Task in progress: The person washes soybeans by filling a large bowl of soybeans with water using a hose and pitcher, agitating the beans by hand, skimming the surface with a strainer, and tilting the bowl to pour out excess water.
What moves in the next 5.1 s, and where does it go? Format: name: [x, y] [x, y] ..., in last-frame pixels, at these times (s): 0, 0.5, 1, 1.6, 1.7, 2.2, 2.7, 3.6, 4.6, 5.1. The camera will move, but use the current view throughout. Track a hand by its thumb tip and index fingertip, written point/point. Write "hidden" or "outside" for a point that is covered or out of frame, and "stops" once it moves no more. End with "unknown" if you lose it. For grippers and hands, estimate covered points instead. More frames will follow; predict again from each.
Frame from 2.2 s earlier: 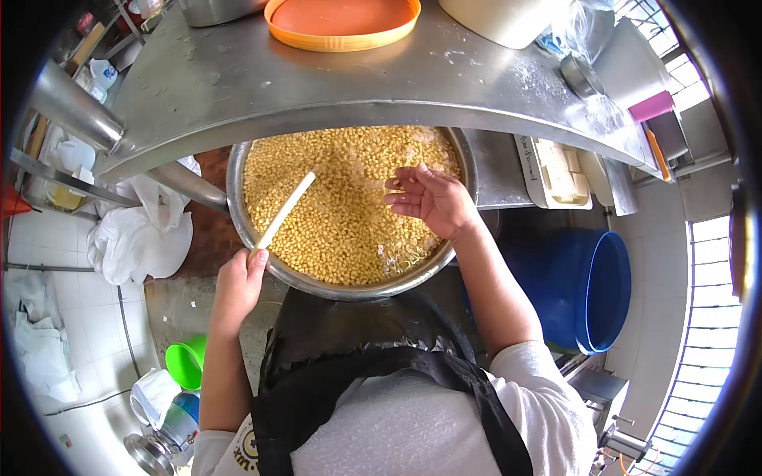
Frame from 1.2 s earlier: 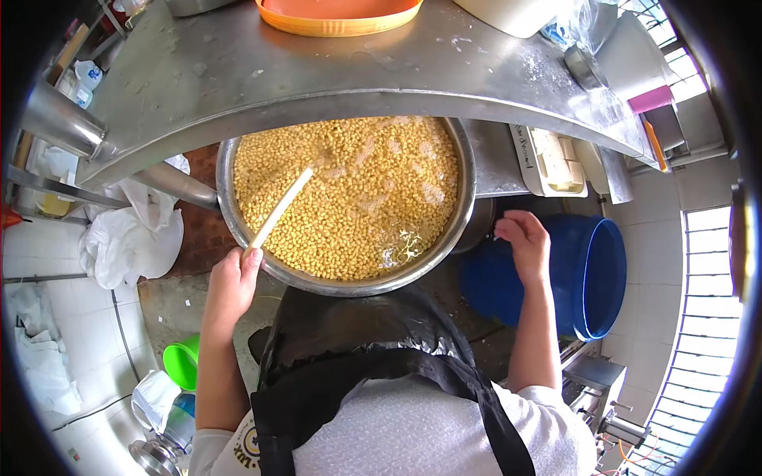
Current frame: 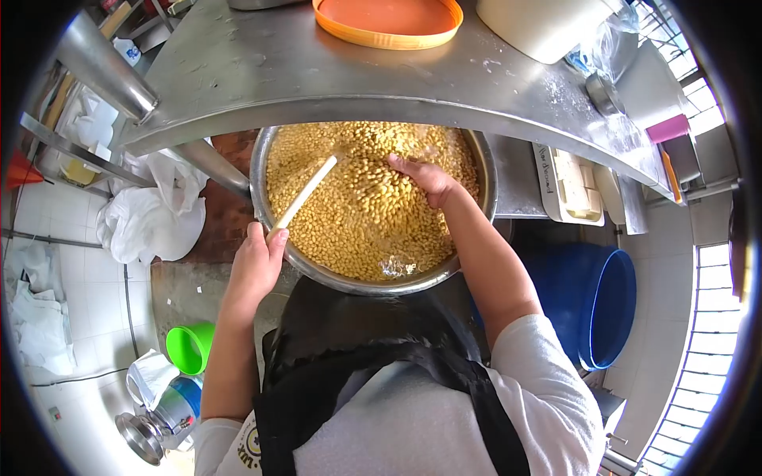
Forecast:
yellow soybeans: [375, 196] [372, 200] [370, 198] [368, 195] [371, 200] [369, 201] [362, 208] [370, 196] stops
right hand: [385, 159]/[402, 162] [430, 147]/[427, 135] [421, 145]/[435, 150] [385, 142]/[373, 146] [405, 132]/[402, 126] [419, 94]/[425, 80] [396, 113]/[397, 101] [376, 157]/[367, 149] [374, 223]/[369, 213] [504, 232]/[499, 232]

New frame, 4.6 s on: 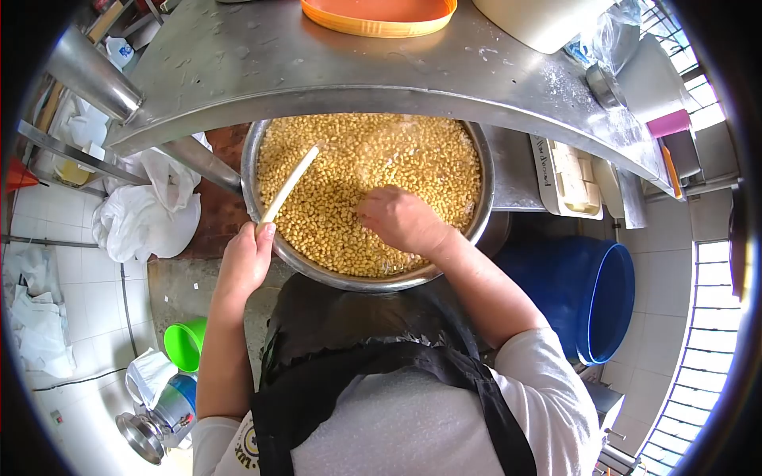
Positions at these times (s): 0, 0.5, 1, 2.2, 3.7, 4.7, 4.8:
pale water hose: [289, 186] [290, 186] [299, 198] [299, 226] [267, 236] [274, 243] [277, 245]
left hand: [270, 225]/[259, 238] [269, 225]/[260, 237] [271, 231]/[259, 244] [267, 258]/[249, 269] [239, 273]/[226, 287] [244, 281]/[227, 298] [246, 284]/[230, 300]
right hand: [368, 217]/[363, 207] [502, 226]/[496, 226] [505, 186]/[506, 183] [521, 251]/[528, 243] [362, 128]/[345, 145] [363, 245]/[355, 233] [361, 237]/[358, 229]

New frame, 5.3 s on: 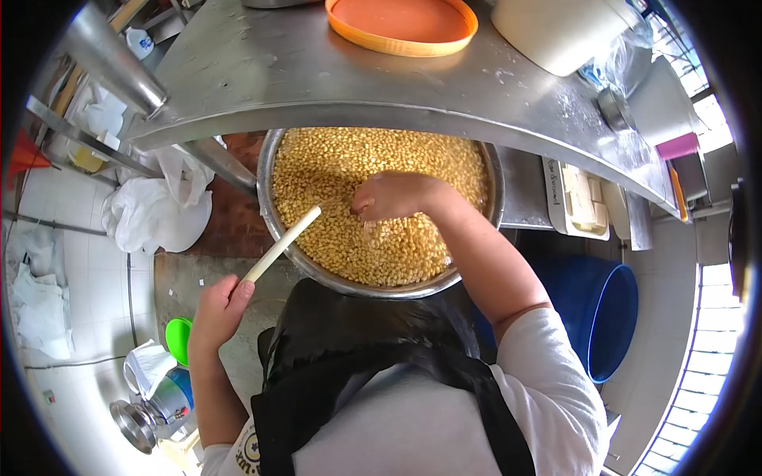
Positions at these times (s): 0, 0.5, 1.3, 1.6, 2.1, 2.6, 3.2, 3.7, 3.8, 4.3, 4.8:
pale water hose: [282, 244] [255, 264] [283, 255] [284, 248] [276, 260] [277, 259] [272, 248] [268, 246] [271, 246] [282, 261] [274, 223]
left hand: [249, 284]/[236, 300] [229, 309]/[224, 325] [252, 293]/[242, 304] [251, 287]/[242, 298] [248, 304]/[242, 317] [249, 304]/[240, 315] [244, 290]/[234, 304] [238, 288]/[229, 302] [239, 287]/[230, 301] [247, 300]/[239, 309] [248, 263]/[238, 280]
right hand: [369, 214]/[366, 214] [290, 201]/[287, 187] [382, 224]/[377, 219] [425, 127]/[426, 115] [392, 100]/[398, 85] [360, 143]/[368, 131] [343, 166]/[350, 152] [347, 262]/[328, 235] [356, 263]/[334, 237] [344, 224]/[346, 220] [431, 139]/[438, 114]

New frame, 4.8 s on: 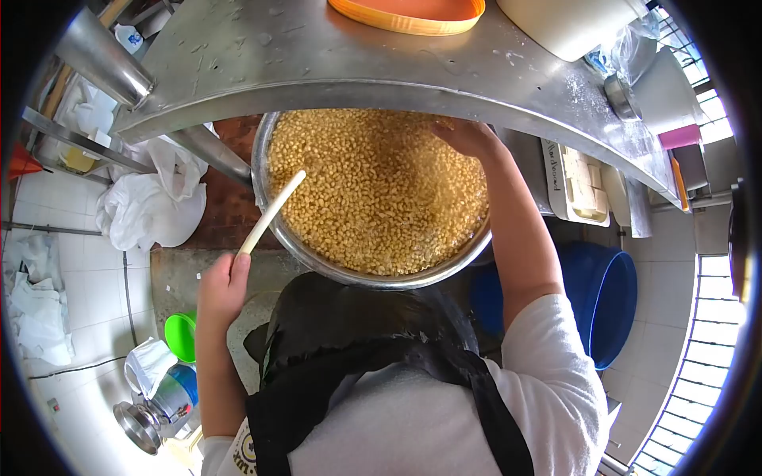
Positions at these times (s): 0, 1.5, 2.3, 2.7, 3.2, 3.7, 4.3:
pale water hose: [270, 213] [282, 179] [289, 176] [279, 172] [266, 167] [264, 173] [259, 176]
perforated metal strainer: hidden hidden hidden hidden [389, 220] [389, 220] [372, 217]
left hand: [245, 256]/[235, 274] [274, 195]/[261, 216] [273, 198]/[261, 216] [265, 196]/[259, 215] [260, 192]/[246, 208] [264, 196]/[245, 212] [270, 201]/[245, 201]
right hand: [431, 123]/[438, 98] [372, 145]/[368, 135] [451, 186]/[453, 183] [481, 230]/[493, 216] [499, 277]/[498, 281] [443, 257]/[442, 261] [381, 230]/[388, 234]

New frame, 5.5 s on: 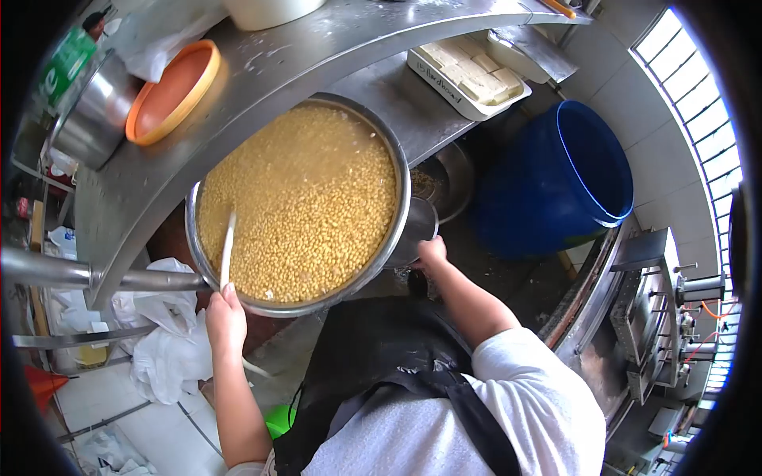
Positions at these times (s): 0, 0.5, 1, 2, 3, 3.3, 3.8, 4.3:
pale water hose: [227, 250] [226, 252] [222, 257] [221, 267] stops
perforated metal strainer: [408, 231] [473, 165] [356, 162] [267, 188] [213, 184] [210, 188] [209, 191] [249, 175]
right hand: [422, 244]/[426, 236] [514, 204]/[513, 194] [419, 166]/[423, 119] [326, 206]/[327, 162] [224, 187]/[209, 143] [218, 195]/[202, 146] [216, 200]/[197, 151] [273, 203]/[282, 163]

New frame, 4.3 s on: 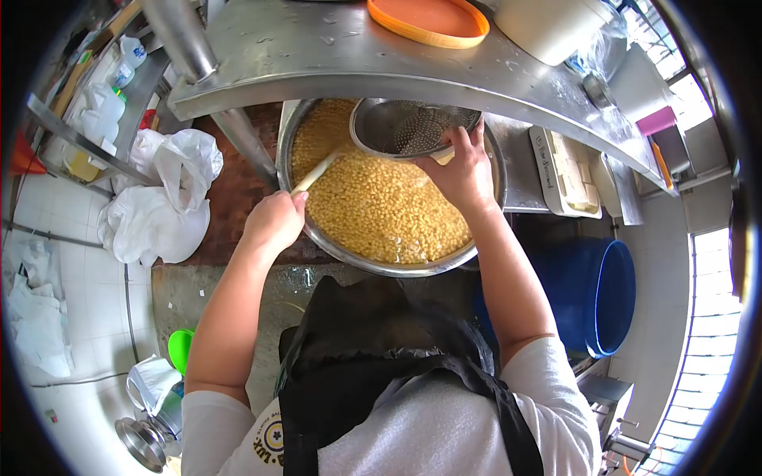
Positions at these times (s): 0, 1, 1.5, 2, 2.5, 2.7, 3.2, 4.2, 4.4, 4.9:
pale water hose: [313, 175] [317, 176] [316, 176] [316, 175] [317, 175] [319, 174] [323, 171] [306, 209] [311, 214] [347, 172]
perforated metal strainer: [416, 126] [473, 156] [486, 156] [466, 150] [464, 153] [502, 169] [525, 344] [576, 216] [577, 198] [538, 180]
left hand: [303, 193]/[288, 212] [306, 193]/[289, 208] [305, 193]/[288, 209] [305, 192]/[289, 210] [305, 192]/[289, 209] [305, 192]/[288, 210] [305, 192]/[288, 209] [280, 223]/[250, 243] [295, 225]/[266, 237] [347, 178]/[327, 186]
right hand: [415, 163]/[446, 140] [471, 207]/[491, 180] [483, 201]/[504, 178] [467, 196]/[485, 173] [463, 201]/[484, 182] [494, 222]/[521, 211] [512, 356]/[533, 345] [560, 255]/[579, 256] [561, 235]/[580, 237] [524, 206]/[542, 207]

